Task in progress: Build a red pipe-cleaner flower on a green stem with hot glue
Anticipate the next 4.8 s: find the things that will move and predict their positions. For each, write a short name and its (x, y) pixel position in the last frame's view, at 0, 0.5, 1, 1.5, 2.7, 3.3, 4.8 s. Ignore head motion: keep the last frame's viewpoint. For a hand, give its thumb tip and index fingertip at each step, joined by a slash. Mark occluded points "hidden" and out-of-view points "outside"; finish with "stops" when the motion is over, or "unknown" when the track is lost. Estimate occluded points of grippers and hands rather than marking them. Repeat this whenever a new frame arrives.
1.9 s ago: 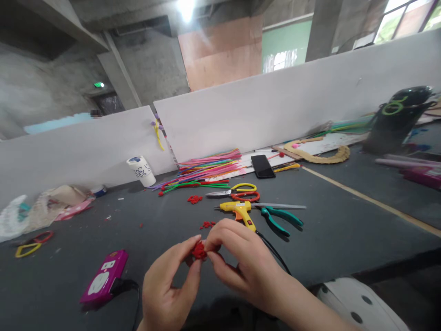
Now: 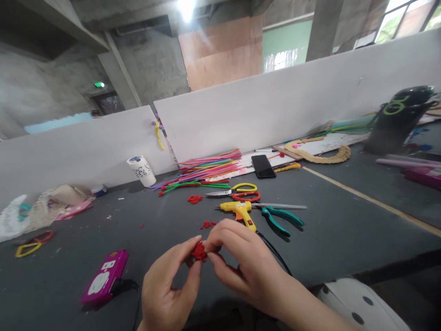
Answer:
red pipe-cleaner flower on green stem: (199, 251) (199, 251) (199, 251) (199, 251) (199, 251) (199, 251) (164, 286)
left hand: (193, 258)/(197, 242) (194, 260)/(198, 243) (193, 259)/(198, 243) (194, 259)/(199, 243) (194, 259)/(199, 242) (195, 258)/(199, 241) (176, 269)/(165, 238)
right hand: (212, 251)/(208, 262) (213, 250)/(210, 263) (212, 251)/(208, 263) (212, 250)/(209, 263) (211, 250)/(210, 261) (213, 252)/(209, 261) (177, 264)/(179, 247)

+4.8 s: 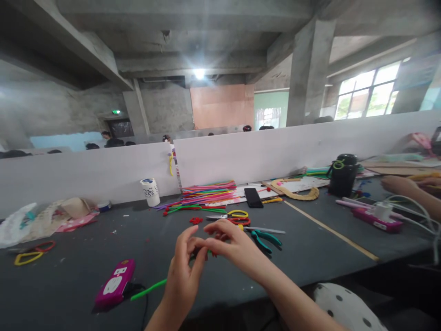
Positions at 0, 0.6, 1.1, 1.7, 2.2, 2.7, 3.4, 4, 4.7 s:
red pipe-cleaner flower on green stem: (196, 254) (207, 251) (203, 229) (189, 222) (196, 220) (190, 202) (192, 213) stops
left hand: (202, 245)/(195, 229) (208, 246)/(198, 223) (203, 225)/(200, 220) (189, 225)/(190, 219) (196, 221)/(196, 217) (193, 202)/(193, 205) (195, 210)/(194, 213) (194, 210)/(192, 213) (197, 212)/(195, 214)
right hand: (205, 240)/(203, 235) (211, 226)/(210, 223) (214, 229)/(214, 232) (256, 183)/(254, 187) (223, 214)/(220, 210) (222, 204)/(223, 210) (237, 239)/(234, 230) (239, 246)/(234, 239) (256, 237)/(258, 231)

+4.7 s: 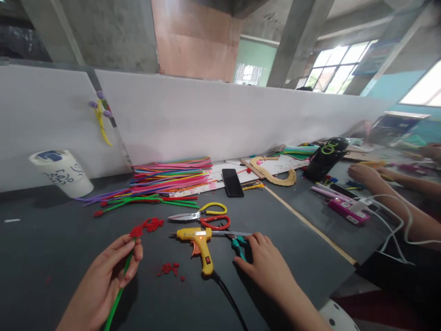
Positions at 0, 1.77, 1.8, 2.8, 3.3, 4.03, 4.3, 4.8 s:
red pipe-cleaner flower on green stem: (133, 245) (154, 308) (155, 311) (183, 288) (185, 283) (187, 287) (183, 287) (142, 289)
teal-handled pliers: (239, 245) (223, 282) (220, 278) (175, 286) (173, 283) (173, 285) (171, 287) (161, 292)
right hand: (238, 256)/(241, 245) outside/(201, 297) (219, 321)/(197, 290) (204, 285)/(193, 296) (204, 280)/(195, 293) (209, 284)/(201, 298) (219, 282)/(224, 296) (238, 237)/(232, 221)

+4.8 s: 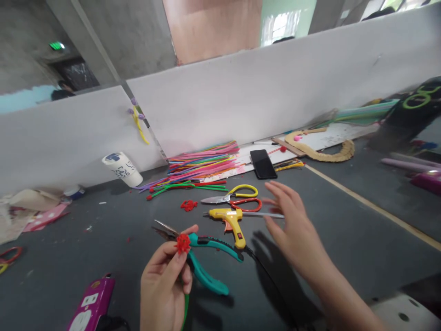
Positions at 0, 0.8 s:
red pipe-cleaner flower on green stem: (183, 246) (201, 261)
teal-handled pliers: (196, 247) (231, 237)
left hand: (189, 249)/(179, 254) (201, 262)/(202, 265)
right hand: (266, 212)/(259, 198) (239, 267)/(220, 231)

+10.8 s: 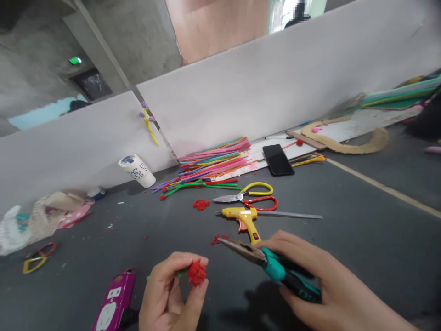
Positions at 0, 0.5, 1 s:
teal-handled pliers: (271, 264) (276, 301) (275, 271)
right hand: (292, 280)/(254, 252) (299, 304)/(269, 273) (295, 326)/(274, 290)

